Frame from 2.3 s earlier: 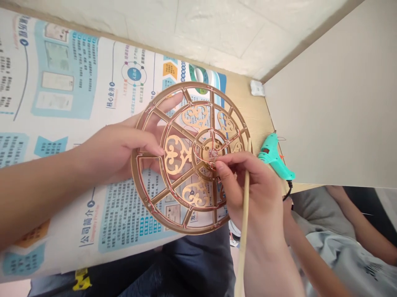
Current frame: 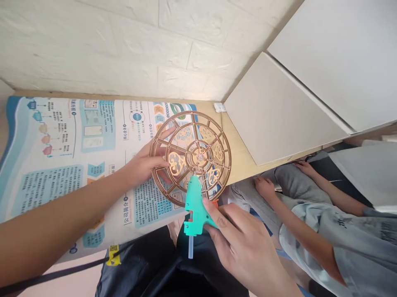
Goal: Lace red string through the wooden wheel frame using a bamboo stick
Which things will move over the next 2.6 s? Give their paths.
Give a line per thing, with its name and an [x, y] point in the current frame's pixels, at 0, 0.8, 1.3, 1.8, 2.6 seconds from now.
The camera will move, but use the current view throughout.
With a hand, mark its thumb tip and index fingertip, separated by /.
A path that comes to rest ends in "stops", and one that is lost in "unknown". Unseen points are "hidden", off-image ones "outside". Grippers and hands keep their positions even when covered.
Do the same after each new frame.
turquoise hot glue gun: [196, 208] [187, 210] [186, 211] [189, 212] [190, 206]
right hand: [214, 220]/[202, 199] [206, 222]/[193, 202] [204, 224]/[192, 204] [210, 223]/[194, 203] [208, 220]/[196, 197]

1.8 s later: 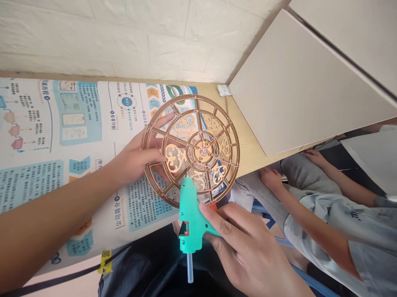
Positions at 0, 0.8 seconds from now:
left hand: [170, 158]/[169, 116] [173, 157]/[161, 118]
right hand: [217, 228]/[197, 205] [215, 223]/[200, 197]

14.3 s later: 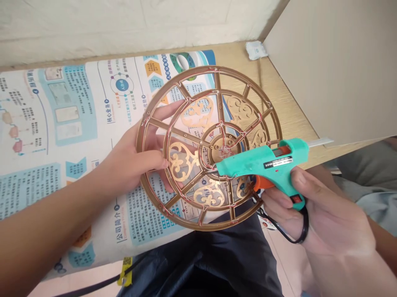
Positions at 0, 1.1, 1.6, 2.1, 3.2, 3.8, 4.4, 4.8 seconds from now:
round wooden wheel frame with red string: [210, 148] [207, 154] [208, 154] [201, 155] [198, 153] [198, 155] [198, 157] [197, 158]
turquoise hot glue gun: hidden [344, 167] [313, 131] [313, 127] stops
left hand: [172, 164]/[167, 104] [172, 163]/[170, 104] [175, 156]/[175, 109] [170, 155]/[175, 109] [166, 157]/[176, 109] stops

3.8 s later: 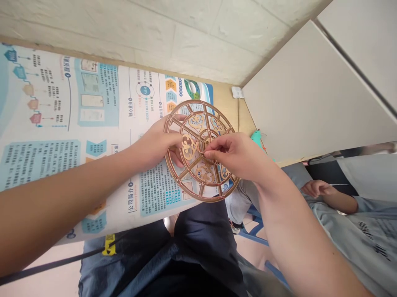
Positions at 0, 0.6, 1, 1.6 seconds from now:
right hand: [205, 154]/[206, 160] [209, 154]/[204, 154] [214, 152]/[218, 148] [225, 163]/[223, 170]

